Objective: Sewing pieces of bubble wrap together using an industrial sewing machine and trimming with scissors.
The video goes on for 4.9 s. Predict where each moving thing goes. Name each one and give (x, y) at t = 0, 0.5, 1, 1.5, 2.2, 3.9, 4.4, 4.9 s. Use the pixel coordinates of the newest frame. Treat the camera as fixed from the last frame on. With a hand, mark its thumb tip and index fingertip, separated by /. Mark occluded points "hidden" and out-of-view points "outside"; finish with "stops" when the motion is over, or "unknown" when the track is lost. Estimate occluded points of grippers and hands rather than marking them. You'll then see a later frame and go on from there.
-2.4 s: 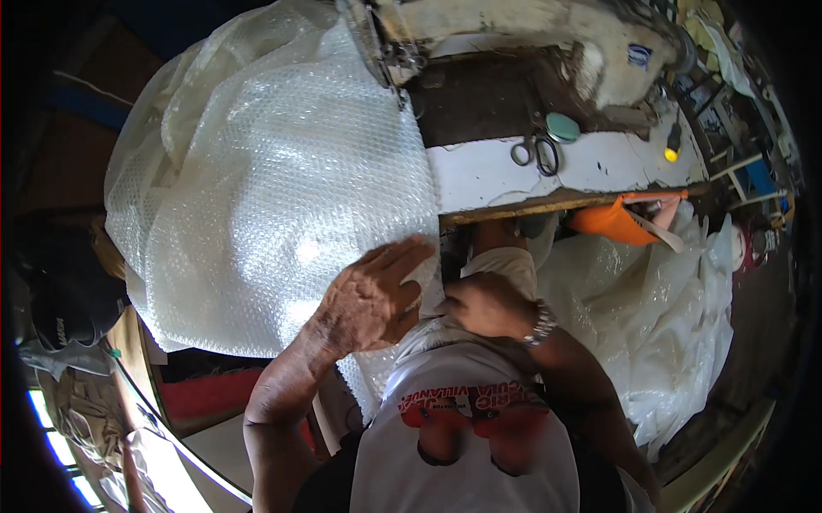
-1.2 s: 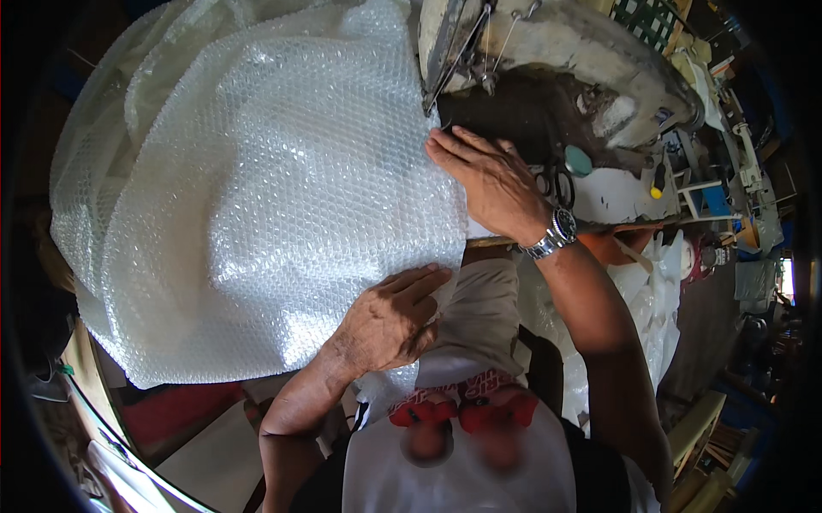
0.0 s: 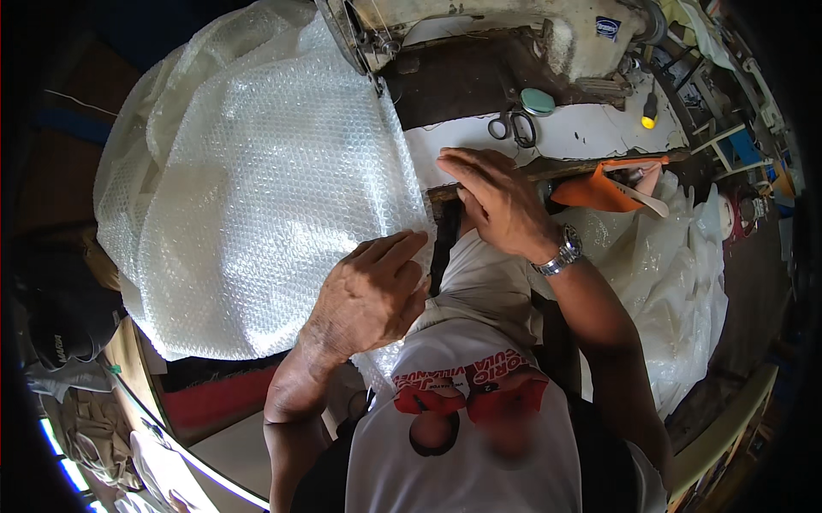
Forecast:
large translucent bubble wrap sheet: (263, 190) (264, 172) (252, 161) (265, 153) (257, 142) (348, 106) (365, 104) (287, 105)
left hand: (419, 286)/(409, 272) (402, 196)/(398, 173) (352, 69)/(347, 48) (355, 77)/(355, 65) (346, 62)/(350, 49) unknown
right hand: (470, 193)/(444, 159) (435, 204)/(408, 182) (424, 215)/(405, 187) (417, 221)/(405, 185) (385, 188)/(400, 161) (441, 236)/(450, 216) (391, 258)/(402, 216) (383, 283)/(387, 267)

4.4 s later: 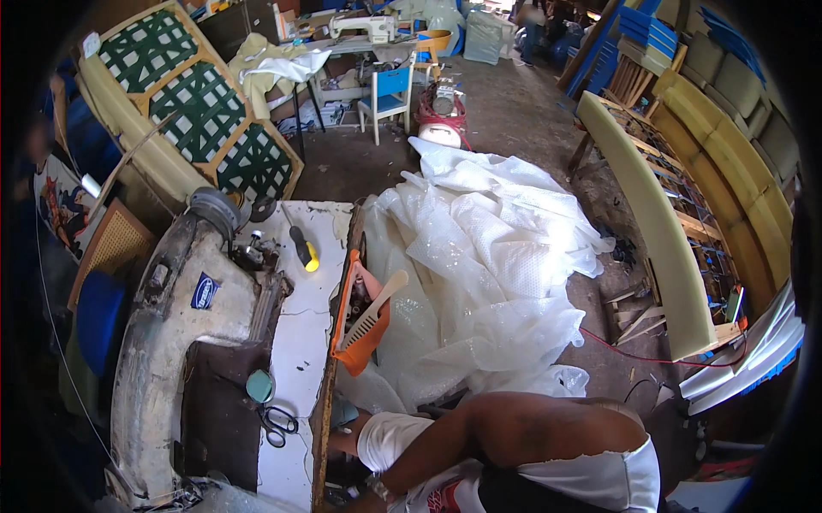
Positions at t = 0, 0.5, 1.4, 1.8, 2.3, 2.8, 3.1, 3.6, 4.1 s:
large translucent bubble wrap sheet: (218, 500) outside outside outside outside outside outside outside outside
right hand: outside/(322, 512) outside outside outside outside (250, 504)/(232, 510) outside/(231, 503) outside outside

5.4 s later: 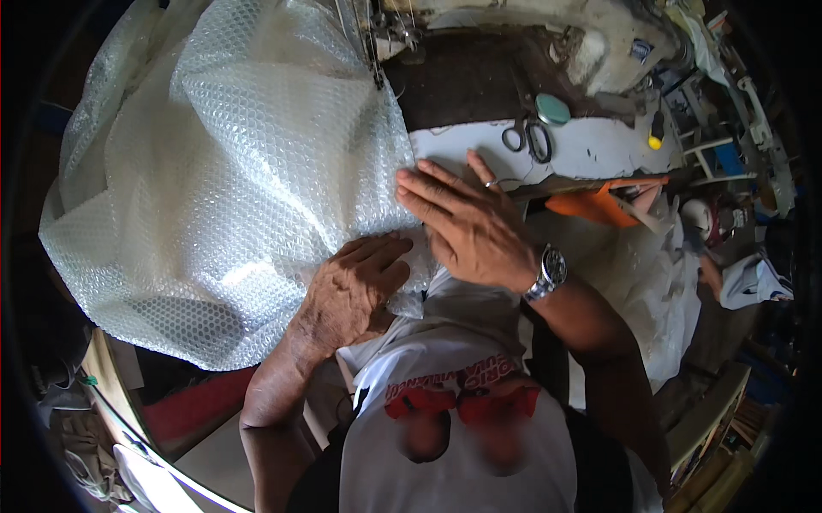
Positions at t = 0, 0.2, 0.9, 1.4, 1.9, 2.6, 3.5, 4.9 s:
large translucent bubble wrap sheet: (231, 192) (234, 174) (232, 178) (236, 161) (233, 156) (229, 181) (223, 176) (193, 164)
left hand: (387, 300)/(395, 272) (351, 290)/(376, 267) (344, 50)/(343, 36) (359, 72)/(362, 57) (353, 63)/(363, 49) (336, 43)/(351, 31) (174, 49)/(158, 37) (132, 231)/(143, 208)
right hand: (437, 225)/(406, 185) (443, 232)/(411, 194) (426, 217)/(408, 200) (427, 210)/(405, 199) (421, 202)/(403, 191) (409, 164)/(387, 155) (408, 111)/(386, 101) (409, 112)/(378, 100)

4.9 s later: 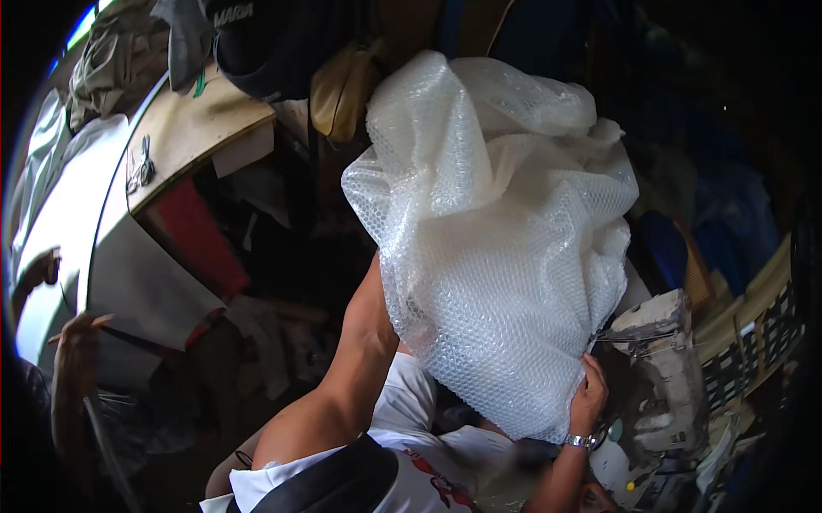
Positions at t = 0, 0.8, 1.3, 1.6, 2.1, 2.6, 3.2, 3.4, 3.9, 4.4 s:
large translucent bubble wrap sheet: (495, 244) (486, 248) (498, 248) (495, 237) (538, 258) (552, 283) (552, 302) (548, 298) (552, 305) (562, 324)
left hand: (392, 169)/(411, 174) (312, 153)/(318, 164) (309, 165)/(339, 175) (305, 188)/(325, 182) (512, 296)/(536, 283) (478, 234)/(479, 200) (514, 354)/(515, 347) (535, 352)/(547, 342) (511, 338)/(519, 335) (518, 405)/(551, 412)
right hand: (584, 377)/(582, 358) (586, 375)/(584, 359) (583, 376)/(583, 359) (583, 377)/(583, 361) (583, 383)/(583, 367) (575, 390)/(582, 376) (516, 423)/(502, 411) (520, 422)/(506, 413) (519, 420)/(498, 418) (518, 424)/(488, 426)

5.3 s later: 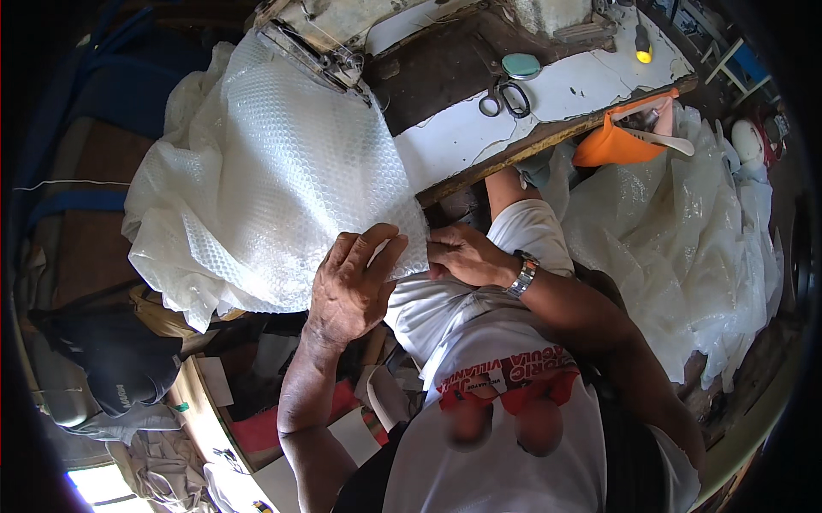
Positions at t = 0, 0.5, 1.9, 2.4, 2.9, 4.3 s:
large translucent bubble wrap sheet: (276, 186) (274, 182) (256, 175) (257, 192) (262, 202) (259, 182)
left hand: (384, 281)/(400, 238) (393, 276)/(408, 239) (384, 249)/(396, 231) (382, 253)/(395, 227) (383, 253)/(395, 231) (367, 179)/(372, 165)
right hand: (417, 248)/(417, 263) (424, 250)/(415, 259) (483, 75)/(488, 54) (381, 143)/(372, 117) (392, 167)/(386, 149) (409, 203)/(392, 179)

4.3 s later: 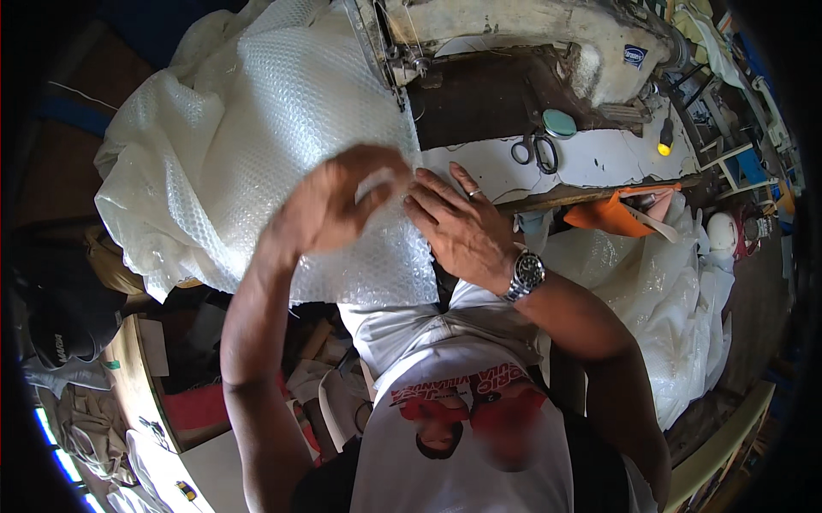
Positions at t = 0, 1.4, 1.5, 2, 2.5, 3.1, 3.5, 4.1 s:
large translucent bubble wrap sheet: (270, 160) (255, 147) (256, 145) (265, 122) (245, 123) (252, 112) (263, 118) (264, 121)
left hand: (398, 197)/(404, 184) (377, 80)/(383, 64) (375, 75)/(380, 60) (373, 53)/(378, 42) (344, 62)/(342, 51) (356, 120)/(348, 121) (378, 190)/(397, 165) (390, 211)/(406, 175)
right hand: (423, 229)/(412, 200) (435, 200)/(415, 191) (434, 191)/(413, 182) (419, 165)/(408, 148) (413, 170)/(402, 135) (417, 220)/(421, 180) (323, 246)/(325, 222) (414, 211)/(410, 186)

